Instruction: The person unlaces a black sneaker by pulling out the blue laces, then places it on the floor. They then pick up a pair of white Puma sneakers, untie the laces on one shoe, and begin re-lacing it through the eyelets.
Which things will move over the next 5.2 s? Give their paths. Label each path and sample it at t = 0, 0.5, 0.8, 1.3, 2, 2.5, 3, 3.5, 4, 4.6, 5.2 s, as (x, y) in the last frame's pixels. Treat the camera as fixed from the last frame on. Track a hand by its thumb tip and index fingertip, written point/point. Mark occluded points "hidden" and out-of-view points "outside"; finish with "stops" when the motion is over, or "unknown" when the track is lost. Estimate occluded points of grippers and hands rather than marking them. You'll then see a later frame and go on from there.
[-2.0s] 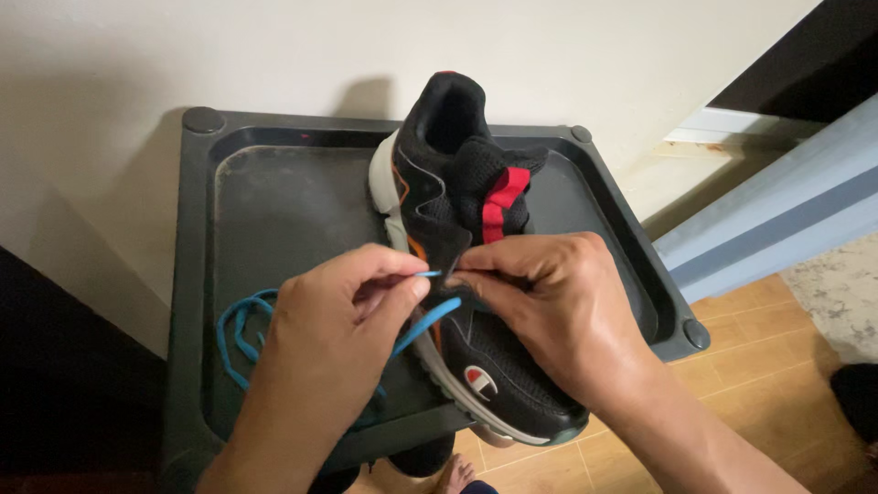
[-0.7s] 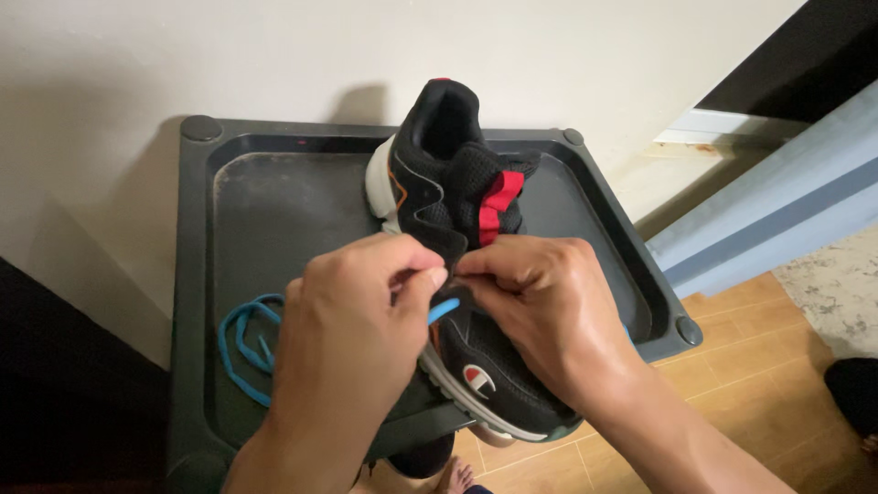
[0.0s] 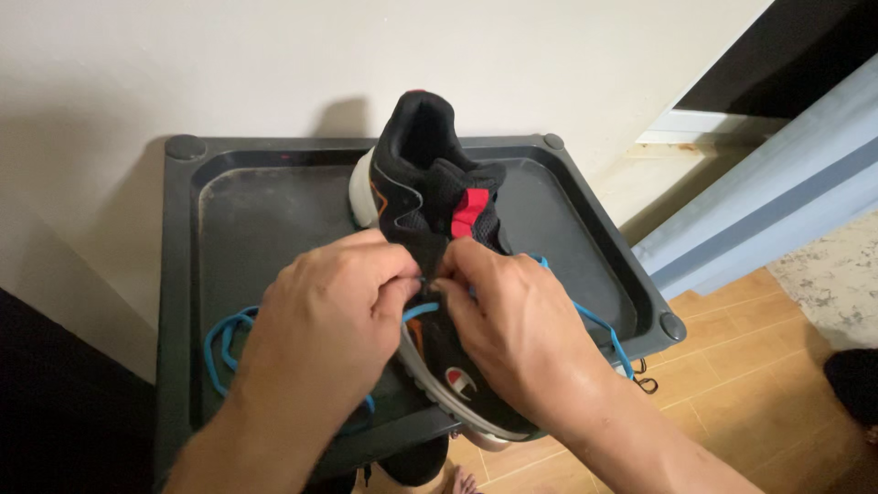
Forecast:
black Champion sneaker: (439, 257) (436, 268) (433, 264) (439, 265) (441, 269) (461, 264) (456, 271) (450, 266) (451, 259) (459, 259) (446, 264)
blue shoelace: (416, 312) (410, 322) (409, 327) (407, 332) (434, 325) (477, 314) (511, 314) (503, 306) (357, 382) (269, 354) (258, 373)
left hand: (411, 278)/(408, 273) (408, 283)/(399, 275) (410, 280)/(403, 271) (407, 283)/(403, 280) (440, 284)/(405, 301) (447, 274)/(436, 272) (474, 324)/(463, 326) (496, 317)/(477, 296) (503, 298)/(500, 284) (504, 292)/(490, 301) (500, 286)/(495, 280)
right hand: (446, 284)/(454, 282) (447, 297)/(441, 288) (451, 298)/(443, 290) (444, 292)/(441, 285) (451, 300)/(460, 293) (547, 245)/(553, 243) (525, 320)/(509, 300) (520, 296)/(513, 283) (534, 287)/(528, 275) (536, 280)/(521, 266) (527, 294)/(518, 279)

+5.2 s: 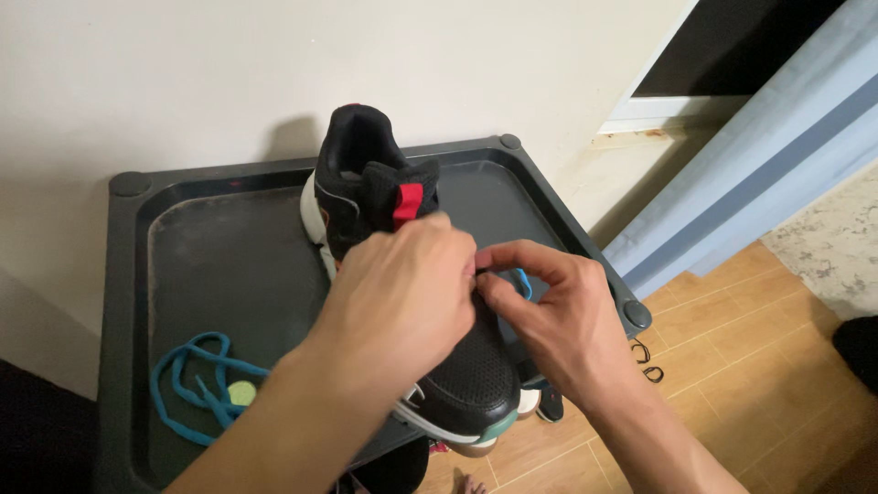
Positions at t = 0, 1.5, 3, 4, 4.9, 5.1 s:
blue shoelace: (213, 384) (234, 371) (390, 315) (400, 296) (458, 261) (422, 299)
left hand: (460, 279)/(455, 274) (464, 259)/(452, 266) (381, 213)/(390, 238) (403, 207)/(414, 226) (474, 262)/(465, 248) (434, 221)/(445, 240)

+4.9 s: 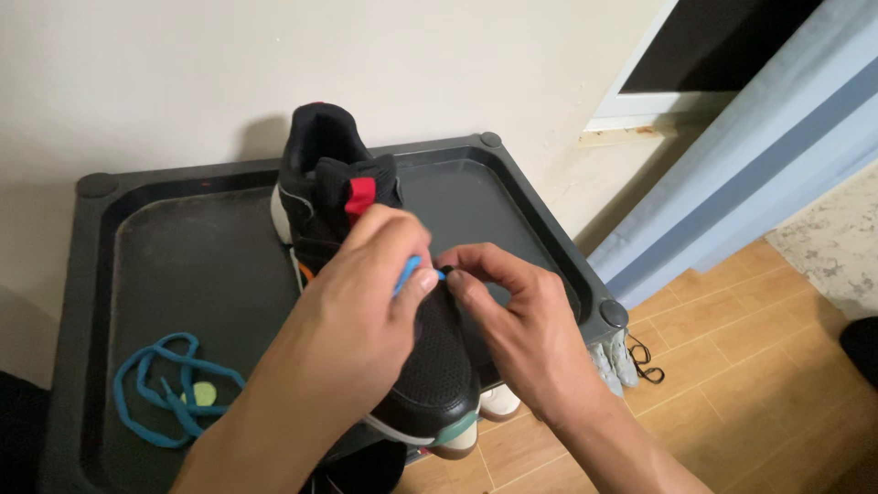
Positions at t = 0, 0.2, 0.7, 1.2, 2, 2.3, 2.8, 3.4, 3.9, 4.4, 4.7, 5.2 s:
blue shoelace: (409, 272) (366, 313) (422, 284) (427, 292) (432, 288) (432, 320) (288, 351) (381, 259) (419, 211) (372, 267) (366, 303) (404, 256)
left hand: (432, 271)/(424, 257) (382, 233)/(399, 251) (438, 294)/(421, 285) (443, 294)/(434, 289) (438, 292)/(424, 292) (423, 264)/(410, 265) (219, 260)/(212, 247) (390, 323)/(378, 293) (389, 311)/(371, 301) (378, 314)/(356, 293) (364, 315)/(355, 292) (361, 309)/(350, 297)
right hand: (458, 278)/(448, 267) (453, 278)/(441, 269) (456, 281)/(447, 276) (469, 279)/(460, 294) (455, 282)/(453, 300) (464, 291)/(458, 272) (441, 302)/(436, 279) (449, 254)/(459, 240) (501, 229)/(498, 222) (397, 318)/(385, 301) (390, 309)/(387, 296) (464, 279)/(451, 240)

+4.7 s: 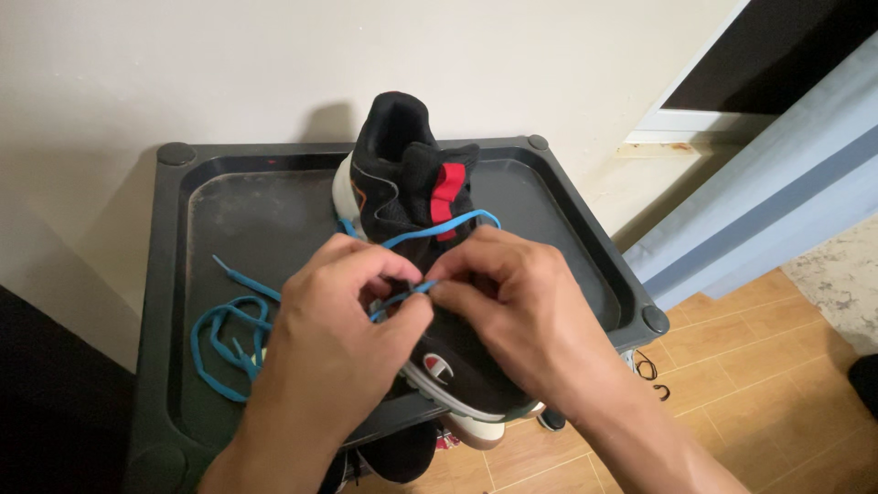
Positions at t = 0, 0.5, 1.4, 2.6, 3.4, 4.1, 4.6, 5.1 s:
blue shoelace: (418, 285) (452, 245) (453, 254) (429, 240) (423, 241) (425, 242) (469, 246) (426, 261)
right hand: (443, 293)/(439, 281) (510, 272)/(499, 234) (514, 274)/(486, 212) (437, 291)/(428, 273) (434, 303)/(420, 277) (440, 306)/(423, 273) (557, 194)/(550, 192) (445, 286)/(437, 271)

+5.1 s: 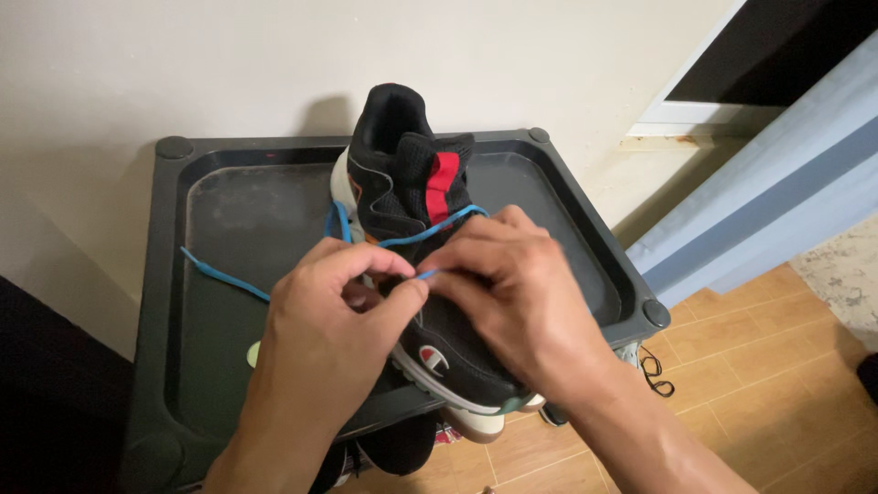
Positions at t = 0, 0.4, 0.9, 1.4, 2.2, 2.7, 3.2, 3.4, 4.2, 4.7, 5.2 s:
blue shoelace: (425, 261) (453, 252) (390, 254) (405, 254) (421, 254) (425, 255) (420, 257) (430, 258) (421, 253) (444, 259) (441, 244)
left hand: (417, 288)/(406, 272) (421, 298)/(406, 272) (403, 295)/(399, 286) (411, 277)/(400, 276) (416, 305)/(417, 306) (412, 291)/(416, 297) (407, 297)/(401, 296) (414, 288)/(404, 294) (417, 284)/(414, 291) (422, 295)/(420, 274) (423, 284)/(414, 288)
right hand: (444, 285)/(435, 271) (505, 245)/(500, 225) (435, 301)/(426, 278) (436, 297)/(437, 288) (436, 297)/(429, 292) (442, 303)/(437, 292) (434, 312)/(422, 290) (433, 306)/(425, 284) (432, 302)/(444, 293) (438, 289)/(441, 282) (442, 291)/(451, 294)

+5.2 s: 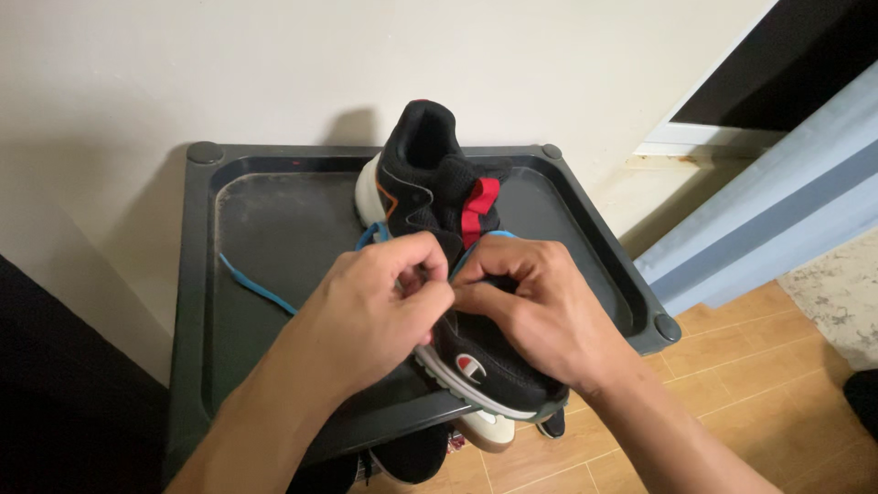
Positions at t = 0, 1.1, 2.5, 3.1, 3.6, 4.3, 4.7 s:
blue shoelace: (464, 250) (419, 265) (431, 264) (456, 261) (457, 256) (448, 266) (519, 300)
left hand: (446, 288)/(437, 292) (434, 305)/(431, 308) (421, 316)/(412, 323) (443, 286)/(433, 291) (440, 316)/(444, 288) (451, 311)/(433, 298) (454, 316)/(453, 286)
right hand: (463, 296)/(471, 300) (464, 300)/(456, 287) (452, 310)/(447, 299) (458, 312)/(457, 301) (464, 306)/(470, 306) (483, 275)/(489, 280) (635, 188)/(622, 199)

